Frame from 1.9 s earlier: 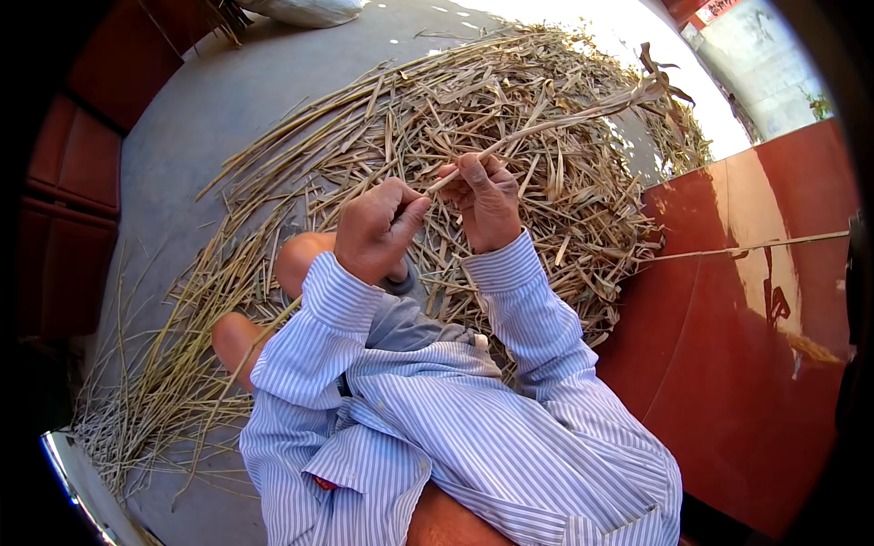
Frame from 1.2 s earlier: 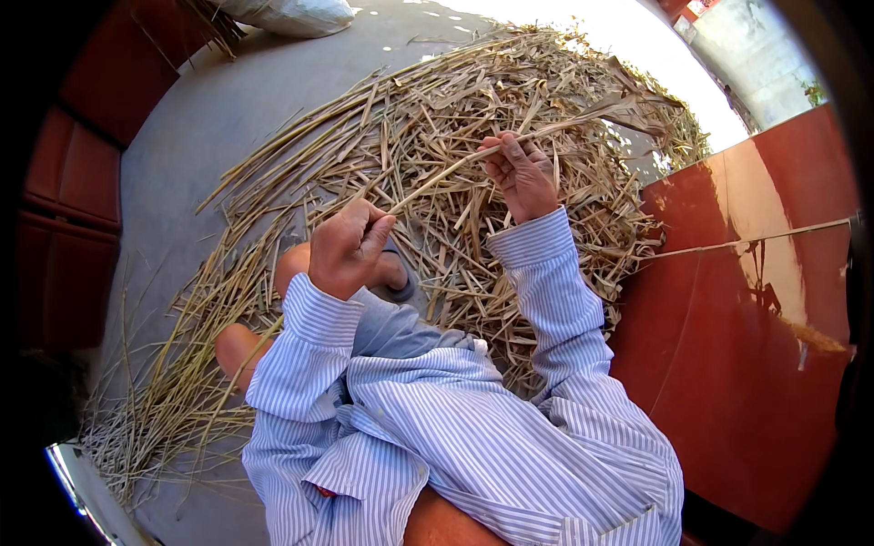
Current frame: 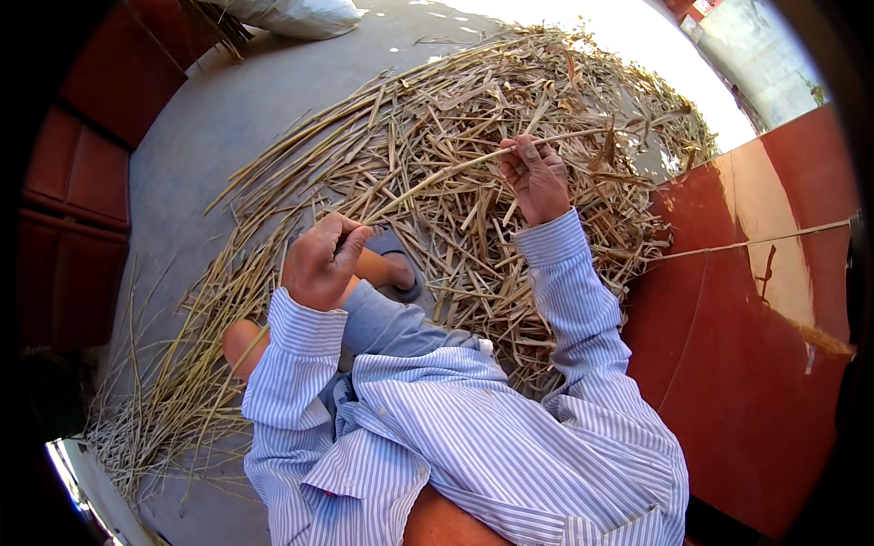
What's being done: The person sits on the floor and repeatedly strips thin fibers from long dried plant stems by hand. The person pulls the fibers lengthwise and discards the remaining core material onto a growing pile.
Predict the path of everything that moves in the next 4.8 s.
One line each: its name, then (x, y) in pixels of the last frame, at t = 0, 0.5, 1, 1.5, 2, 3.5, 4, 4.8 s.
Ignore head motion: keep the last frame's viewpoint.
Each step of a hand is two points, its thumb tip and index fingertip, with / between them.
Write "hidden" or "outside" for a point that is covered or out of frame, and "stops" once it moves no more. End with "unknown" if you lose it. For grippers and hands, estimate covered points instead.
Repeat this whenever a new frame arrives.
long dried reed stem: (371, 218) (369, 217) (371, 217) (377, 224) (377, 231) (279, 316) (254, 377) hidden
left hand: (363, 233)/(357, 232) (363, 230)/(355, 228) (433, 194)/(424, 202) (425, 208)/(415, 209) (414, 218)/(401, 219) (373, 230)/(348, 220) (283, 361)/(271, 350) (164, 396)/(158, 396)
right hand: (527, 137)/(519, 138) (522, 137)/(513, 129) (500, 150)/(483, 139) (546, 130)/(536, 135) (526, 147)/(521, 143) (439, 167)/(430, 165) (493, 76)/(479, 74) (417, 149)/(414, 158)

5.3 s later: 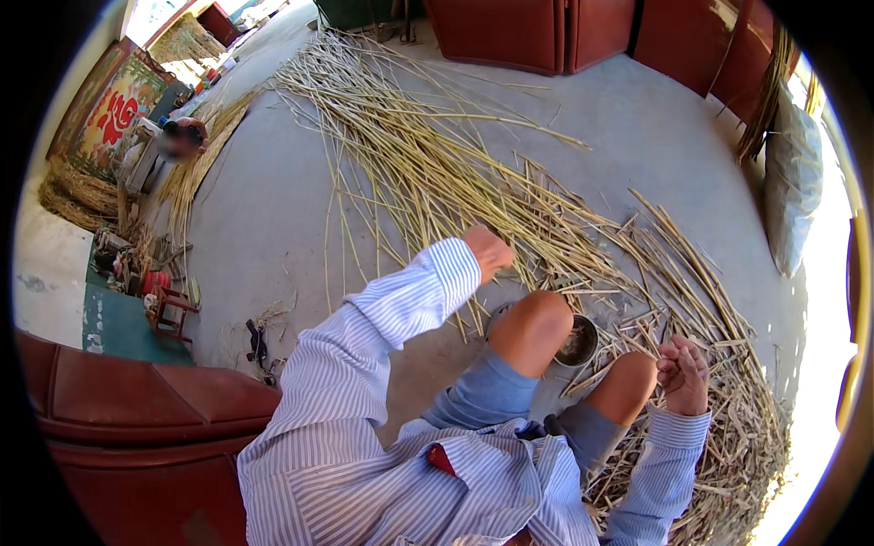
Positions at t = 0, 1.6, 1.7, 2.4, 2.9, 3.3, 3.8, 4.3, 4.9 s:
long dried reed stem: hidden hidden hidden (708, 308) (740, 329) (739, 364) (737, 397) (732, 404) (719, 438)
dried leaf sheath strip: hidden hidden hidden hidden hidden hidden hidden (753, 471) (781, 422)
left hand: (492, 265)/(488, 263) (607, 346)/(622, 331) (607, 346)/(621, 330) (642, 313)/(659, 295) (706, 301)/(704, 286) (724, 355)/(720, 341) (691, 356)/(678, 342) (624, 307)/(623, 293) (622, 344)/(625, 331)
right hand: (686, 349)/(678, 338) (686, 394)/(687, 395) (686, 369)/(687, 368) (710, 316)/(714, 311) (736, 359)/(746, 363) (751, 371)/(746, 366) (761, 419)/(760, 406) (759, 446)/(756, 442) (744, 435)/(737, 433)

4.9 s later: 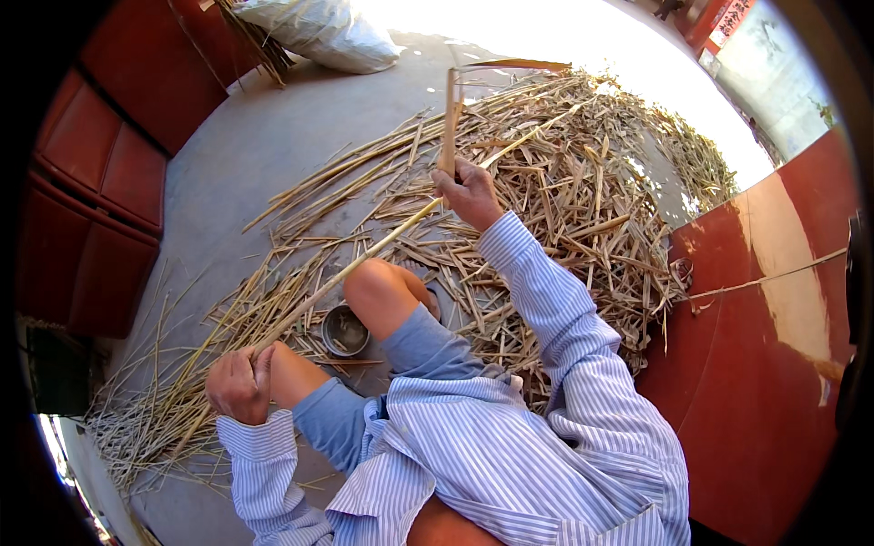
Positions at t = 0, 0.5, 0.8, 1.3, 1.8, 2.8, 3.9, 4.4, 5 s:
long dried reed stem: (417, 217) (426, 219) (414, 226) (367, 232) (398, 203) (390, 224) (394, 241) (368, 250) (389, 228)
left hand: (262, 352)/(245, 352) (242, 389)/(226, 396) (228, 410)/(226, 428) (346, 260)/(335, 255) (315, 261)/(307, 260) (332, 263)/(321, 269) (305, 318)/(298, 335) (299, 311)/(286, 319) (304, 325)/(292, 333)
right hand: (451, 164)/(450, 173) (496, 161)/(484, 171) (477, 166)/(470, 166) (391, 196)/(384, 204) (483, 148)/(475, 156) (517, 154)/(499, 158) (451, 189)/(441, 184) (483, 173)/(475, 181) (514, 136)/(500, 133)

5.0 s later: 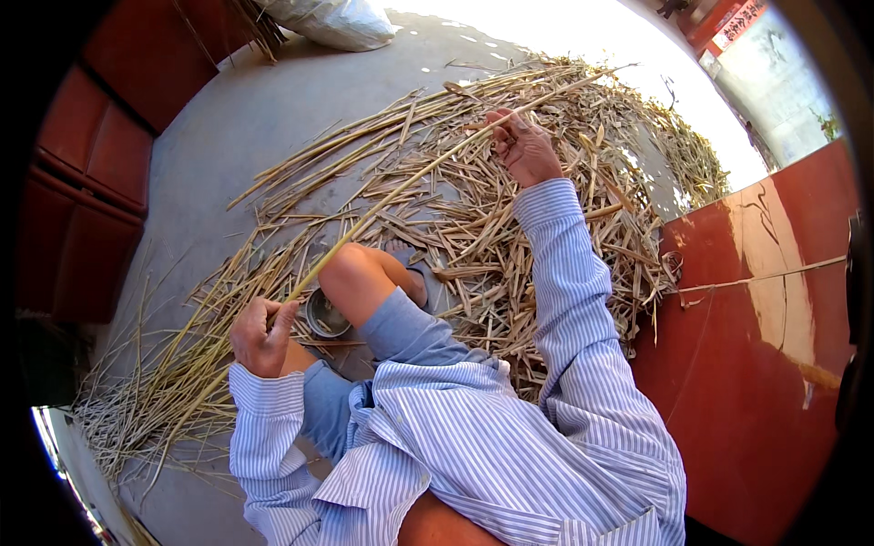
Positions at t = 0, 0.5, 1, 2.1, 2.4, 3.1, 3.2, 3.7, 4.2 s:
long dried reed stem: (382, 205) (363, 227) (338, 240) (364, 241) (365, 259) (332, 242) (333, 244) (353, 253) (357, 252)
left hand: (291, 305)/(278, 313) (260, 364)/(244, 368) (322, 275)/(310, 280) (347, 271)/(333, 281) (348, 291)/(331, 302) (318, 277)/(302, 288) (319, 280)/(303, 291) (297, 341)/(284, 350) (285, 366)/(271, 377)
right hand: (516, 117)/(501, 114) (482, 124)/(478, 133) (484, 140)/(479, 146) (433, 181)/(435, 176) (437, 167)/(427, 170) (478, 164)/(471, 171) (500, 159)/(491, 166) (464, 134)/(452, 135) (453, 142)/(447, 147)

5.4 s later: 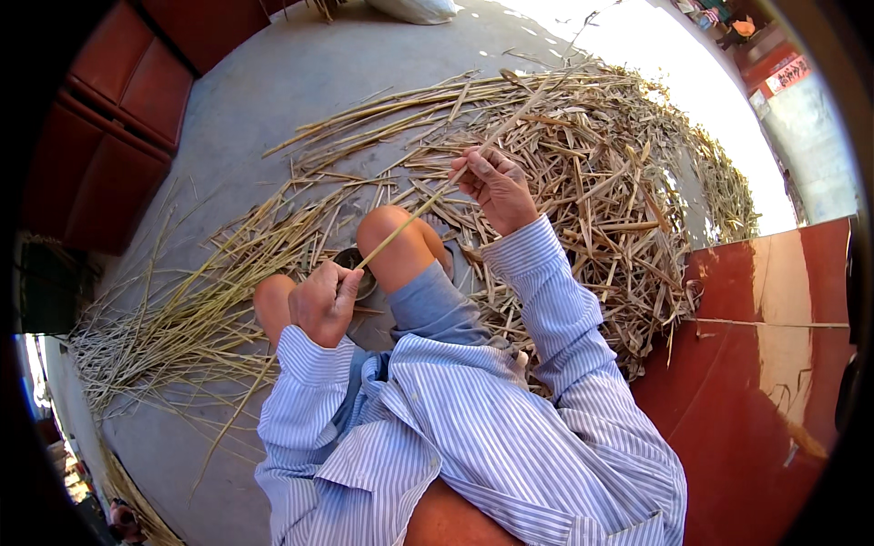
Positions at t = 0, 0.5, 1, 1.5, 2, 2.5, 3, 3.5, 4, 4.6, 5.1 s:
long dried reed stem: (386, 242) (408, 260) (398, 262) (381, 261) (397, 254) (405, 269) (415, 270) (419, 286) (421, 295) (433, 286) (427, 297)
left hand: (359, 273)/(346, 280) (330, 324)/(319, 329) (319, 337)/(307, 341) (391, 260)/(380, 261) (393, 265)/(380, 265) (374, 299)/(363, 299) (382, 308)/(371, 309) (369, 332)/(357, 335) (357, 351)/(349, 350) (342, 364)/(330, 366) (341, 364)/(329, 369)
right hand: (478, 154)/(467, 154) (558, 117)/(550, 120) (522, 135)/(513, 141) (446, 186)/(434, 195) (492, 168)/(476, 165) (575, 138)/(564, 146) (523, 158)/(514, 165) (583, 131)/(573, 134) (573, 147)/(569, 155) (581, 153)/(577, 156) (570, 175)/(572, 171)

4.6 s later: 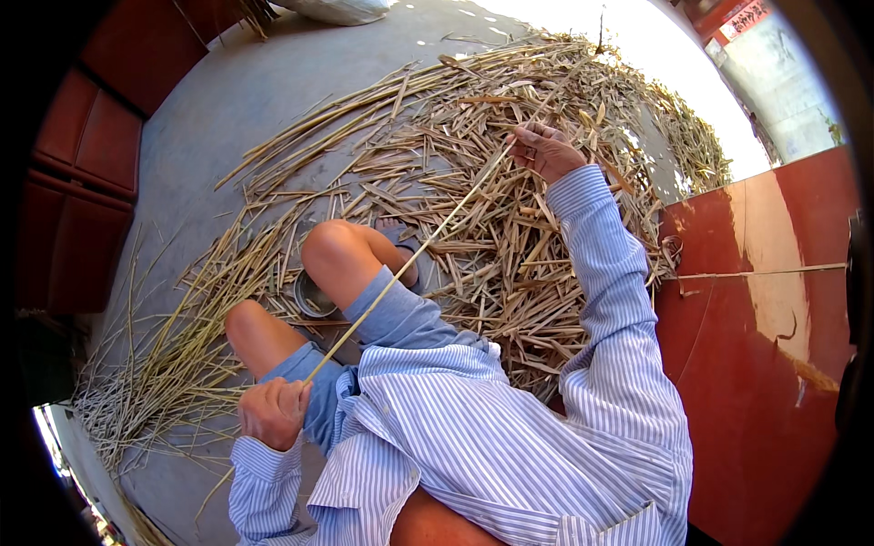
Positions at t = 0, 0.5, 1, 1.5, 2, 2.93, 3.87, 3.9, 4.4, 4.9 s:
long dried reed stem: (380, 296) (378, 307) (322, 369) (241, 372) hidden hidden hidden hidden hidden hidden
long dried reed stem: hidden hidden hidden hidden hidden (324, 145) (361, 172) (364, 168) (292, 165) (301, 150)
left hand: (308, 387)/(295, 391) (309, 386)/(298, 393) (320, 381)/(310, 382) (276, 347)/(265, 344) (217, 360)/(217, 366) (264, 264)/(257, 252) (268, 220)/(258, 211) (264, 218)/(255, 212) (194, 228)/(189, 234) (139, 201)/(145, 210)
right hand: (522, 128)/(519, 132) (513, 153)/(516, 149) (545, 178)/(547, 181) (482, 232)/(482, 235) (476, 244)/(478, 242) (324, 158)/(316, 149) (282, 212)/(281, 199) (285, 206)/(282, 191) (347, 94)/(340, 98) (326, 98)/(324, 99)

